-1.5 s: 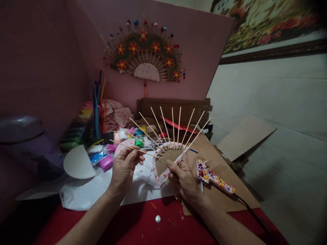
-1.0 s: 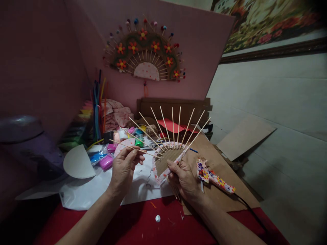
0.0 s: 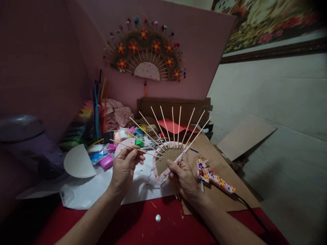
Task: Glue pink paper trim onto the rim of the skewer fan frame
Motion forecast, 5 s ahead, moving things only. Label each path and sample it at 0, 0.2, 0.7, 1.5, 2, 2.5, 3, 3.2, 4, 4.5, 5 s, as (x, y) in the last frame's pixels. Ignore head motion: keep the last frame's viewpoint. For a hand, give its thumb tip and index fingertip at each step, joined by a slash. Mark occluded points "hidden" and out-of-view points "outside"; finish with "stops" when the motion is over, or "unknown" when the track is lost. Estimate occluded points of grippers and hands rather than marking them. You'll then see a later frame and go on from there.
left hand: (138, 149)/(139, 148) (138, 149)/(139, 148) (136, 147)/(140, 145) (145, 157)/(145, 160) (141, 152)/(142, 159) (139, 151)/(142, 145) (139, 151)/(141, 144) (139, 151)/(141, 144) (140, 151)/(142, 144) (149, 157)/(150, 151) (155, 167)/(154, 159)

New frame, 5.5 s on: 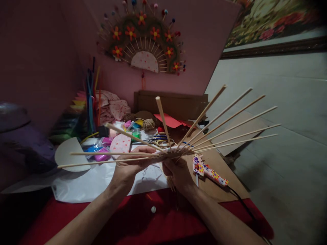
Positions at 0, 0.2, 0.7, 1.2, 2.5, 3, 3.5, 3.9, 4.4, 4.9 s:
cardboard fan frame with skewer ribs: (169, 152) (168, 152) (162, 152) (162, 153) (159, 156) stops
left hand: (152, 161)/(153, 155) (152, 161)/(150, 154) (154, 161)/(148, 150) (157, 162)/(148, 149) (157, 162)/(149, 150) (158, 164)/(150, 151) stops
right hand: (165, 159)/(165, 164) (165, 158)/(166, 165) (163, 158)/(165, 167) (164, 156)/(164, 167) (172, 146)/(172, 147) (170, 147)/(169, 149) (173, 148)/(172, 149) stops

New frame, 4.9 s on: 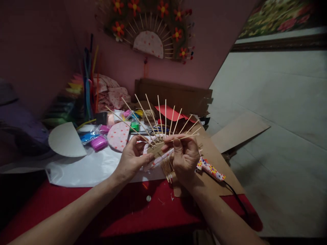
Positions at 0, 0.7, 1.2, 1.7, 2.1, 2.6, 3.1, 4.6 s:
cardboard fan frame with skewer ribs: (158, 149) (156, 150) (158, 150) (157, 149) (155, 142) (152, 139) (150, 135) (154, 138)
single wooden skewer: (180, 137) (175, 139) (178, 141) (181, 144) (180, 147) (177, 151) (178, 161) (170, 161)
left hand: (156, 155)/(147, 142) (156, 155)/(148, 143) (157, 156)/(149, 142) (153, 156)/(155, 144) (147, 153)/(153, 144) (145, 151)/(151, 142) (142, 143)/(138, 139) (144, 144)/(137, 128)
right hand: (174, 141)/(171, 141) (172, 142)/(169, 143) (173, 144)/(170, 143) (176, 146)/(174, 145) (175, 148)/(175, 146) (171, 153)/(171, 149) (168, 161)/(168, 157) (165, 164)/(163, 159)

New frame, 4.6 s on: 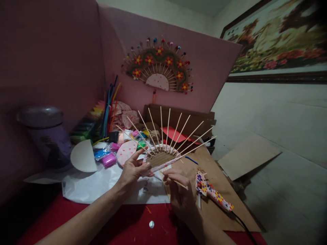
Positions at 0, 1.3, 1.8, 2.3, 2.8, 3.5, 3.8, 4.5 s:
single wooden skewer: (175, 181) (189, 183) (170, 186) (166, 181) (184, 181) (175, 174) (182, 170) (168, 164)
left hand: (152, 163)/(146, 147) (153, 164)/(147, 149) (153, 164)/(147, 149) (153, 163)/(146, 148) (154, 165)/(147, 149) (155, 166)/(149, 151) (156, 169)/(151, 152) (151, 164)/(145, 149)
right hand: (170, 184)/(169, 178) (176, 179)/(176, 175) (166, 185)/(160, 181) (165, 183)/(160, 180) (173, 176)/(170, 172) (170, 173)/(165, 169) (171, 168)/(167, 164) (171, 167)/(167, 166)

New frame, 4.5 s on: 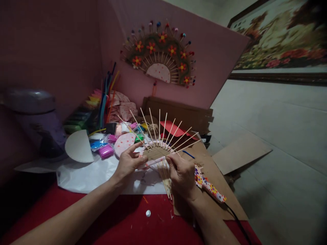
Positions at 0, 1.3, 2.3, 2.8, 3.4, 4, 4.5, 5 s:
single wooden skewer: (167, 157) (158, 158) (164, 155) stops
left hand: (149, 157)/(143, 141) (150, 157)/(143, 142) (151, 160)/(147, 143) (152, 160)/(149, 145) stops
right hand: (169, 160)/(165, 159) (164, 165)/(160, 162) (171, 162)/(165, 158) (173, 162)/(165, 158) (171, 162)/(164, 160) (170, 163)/(164, 161) (171, 163)/(165, 162) (172, 160)/(168, 161)

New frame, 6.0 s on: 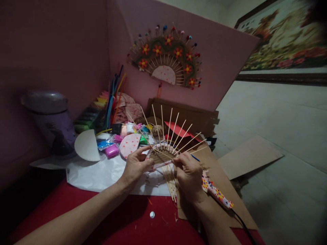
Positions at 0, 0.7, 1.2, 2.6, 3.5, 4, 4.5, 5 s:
single wooden skewer: (170, 158) (169, 157) (167, 157) (162, 158) (163, 159) (163, 159) (164, 158) (165, 157)
left hand: (156, 159)/(153, 147) (155, 158)/(152, 146) (155, 158)/(151, 146) (153, 155)/(147, 144) stops
right hand: (178, 163)/(175, 165) (177, 163)/(171, 164) (175, 165)/(169, 165) stops

